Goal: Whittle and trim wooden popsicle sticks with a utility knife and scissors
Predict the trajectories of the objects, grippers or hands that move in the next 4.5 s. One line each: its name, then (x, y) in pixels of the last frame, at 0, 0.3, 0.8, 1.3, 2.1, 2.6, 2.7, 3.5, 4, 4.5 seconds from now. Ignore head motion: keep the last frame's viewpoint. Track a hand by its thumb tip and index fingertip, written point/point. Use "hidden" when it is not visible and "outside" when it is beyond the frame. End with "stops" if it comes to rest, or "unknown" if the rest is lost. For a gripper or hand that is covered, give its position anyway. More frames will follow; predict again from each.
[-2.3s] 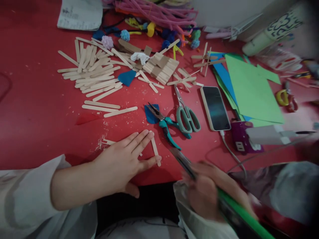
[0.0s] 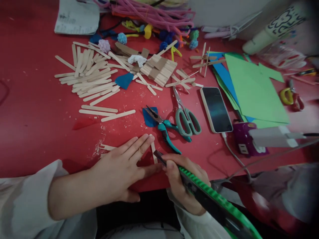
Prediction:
green utility knife: (207, 196) (209, 201) (218, 190) (225, 186) (222, 214) (230, 208) (232, 206) (219, 191) (228, 194) (221, 205)
left hand: (139, 201)/(160, 161) (137, 200)/(156, 166) (133, 204)/(154, 170) (131, 204)/(149, 173) (129, 207)/(157, 169) (142, 205)/(154, 164) (142, 206)/(150, 163) (141, 190)/(143, 170) (138, 157)/(144, 154) (138, 163)/(146, 157)
right hand: (169, 161)/(163, 161) (173, 163)/(167, 163) (176, 159)/(167, 160) (179, 157)/(168, 159) (186, 179)/(179, 174) unknown

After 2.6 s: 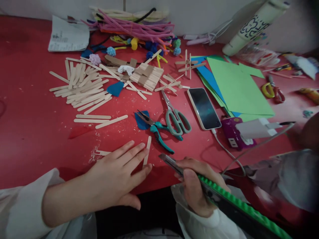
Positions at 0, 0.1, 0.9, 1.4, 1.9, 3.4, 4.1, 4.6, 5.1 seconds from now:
green utility knife: (216, 198) (217, 196) (207, 183) (215, 185) (207, 195) (181, 196) (170, 189) (183, 193) (182, 193)
left hand: (140, 207)/(149, 165) (140, 208)/(146, 164) (138, 192)/(139, 172) (131, 158)/(138, 156) (132, 165)/(141, 159) (141, 193)/(142, 170) (141, 196)/(143, 172) stops

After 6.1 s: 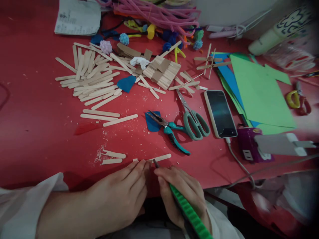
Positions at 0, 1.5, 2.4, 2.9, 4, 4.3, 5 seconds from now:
green utility knife: (184, 207) (190, 215) (201, 216) (196, 214) (186, 210) (191, 210) (199, 212)
right hand: (165, 178)/(157, 177) (167, 180)/(158, 171) (173, 184)/(167, 175) (171, 182)/(163, 174) (165, 180)/(156, 176) (167, 178)/(157, 176) (172, 182)/(163, 176)

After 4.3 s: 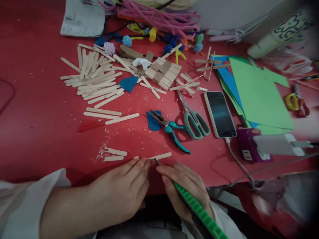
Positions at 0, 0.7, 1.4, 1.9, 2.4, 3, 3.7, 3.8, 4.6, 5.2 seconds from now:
green utility knife: (190, 203) (198, 206) (205, 209) (211, 208) (210, 206) (209, 207) (217, 195) (213, 203) (206, 204) (206, 207)
wooden popsicle stick: (160, 157) (160, 156) (159, 154) (155, 151) (157, 153) (159, 156) stops
left hand: (145, 197)/(148, 173) (146, 196)/(150, 172) (148, 197)/(151, 173) (149, 197)/(153, 175) (143, 168)/(148, 161) (140, 167)/(147, 164) stops
right hand: (167, 174)/(157, 171) (172, 178)/(163, 172) (175, 173)/(170, 167) (175, 171)/(169, 161) (174, 172)/(169, 163) (172, 173)/(164, 167) (171, 162)/(164, 160) (172, 165)/(165, 162) (171, 171)/(165, 165) (168, 167)/(162, 163)

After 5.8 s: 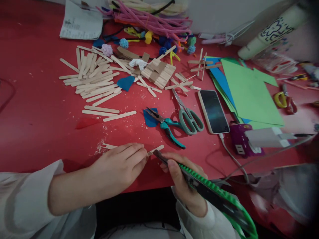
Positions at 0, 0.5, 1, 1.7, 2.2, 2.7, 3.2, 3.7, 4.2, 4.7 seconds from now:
green utility knife: (205, 188) (201, 189) (211, 198) (205, 189) (154, 155) (154, 155) (154, 155) (154, 155) (154, 155) (151, 145)
wooden popsicle stick: (155, 151) (155, 150) (155, 150) (150, 121) (149, 115) (157, 125) (137, 107) (132, 108) (140, 105) (136, 101)
left hand: (137, 162)/(146, 158) (138, 161)/(144, 160) (140, 160)/(145, 156) (145, 131)/(142, 128) (144, 124)/(141, 127) (152, 132)/(145, 137) (139, 116)/(140, 118) (132, 117)/(136, 118) (135, 114)/(132, 116) (135, 111)/(130, 114)
right hand: (168, 160)/(163, 155) (166, 158)/(160, 156) (180, 167)/(175, 160) (174, 155)/(171, 142) (153, 132)/(145, 123) (153, 130)/(154, 133) (162, 124)/(158, 126) (166, 124)/(163, 119) (164, 129)/(162, 121) (144, 154)/(144, 126)

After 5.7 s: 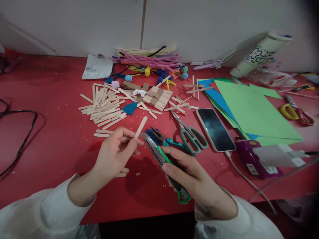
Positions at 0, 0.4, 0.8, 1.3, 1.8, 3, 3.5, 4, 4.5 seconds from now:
left hand: (138, 139)/(135, 141) (140, 141)/(135, 141) (140, 141)/(137, 143) (140, 141)/(137, 145) (139, 141)/(135, 144) (141, 140)/(135, 142) (141, 142)/(137, 144) (142, 143)/(138, 147) (141, 140)/(136, 144)
right hand: (163, 165)/(155, 151) (161, 163)/(153, 153) (162, 163)/(153, 163) (163, 162)/(153, 161) (162, 159)/(151, 147) (164, 161)/(154, 151) (163, 163)/(154, 148) (164, 161)/(154, 159) (166, 159)/(155, 149)

